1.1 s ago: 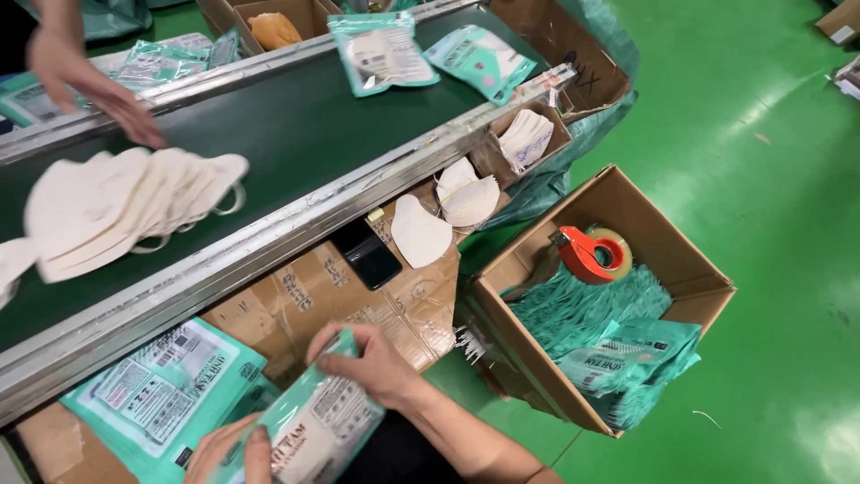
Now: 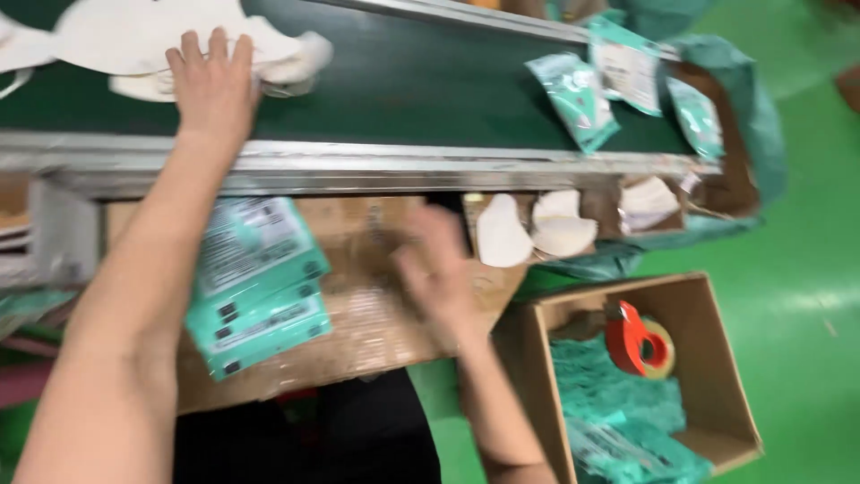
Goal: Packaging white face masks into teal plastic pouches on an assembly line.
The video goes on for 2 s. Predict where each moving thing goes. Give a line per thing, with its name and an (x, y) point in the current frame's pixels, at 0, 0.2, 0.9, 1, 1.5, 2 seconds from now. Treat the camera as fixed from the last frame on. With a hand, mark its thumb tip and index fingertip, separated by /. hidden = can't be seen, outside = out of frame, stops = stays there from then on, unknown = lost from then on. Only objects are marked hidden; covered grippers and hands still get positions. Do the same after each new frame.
stack of white face masks: (195, 43) (257, 87) (422, 289) (433, 271) (417, 287) (422, 276)
left hand: (252, 90)/(239, 44) (290, 113)/(309, 88) (409, 318)/(394, 240) (409, 323)/(402, 239) (416, 309)/(385, 231) (413, 312)/(375, 232)
right hand: (411, 252)/(418, 223) (443, 251)/(453, 217) (419, 297)/(446, 240) (433, 290)/(453, 251) (410, 311)/(454, 241) (417, 294)/(460, 236)

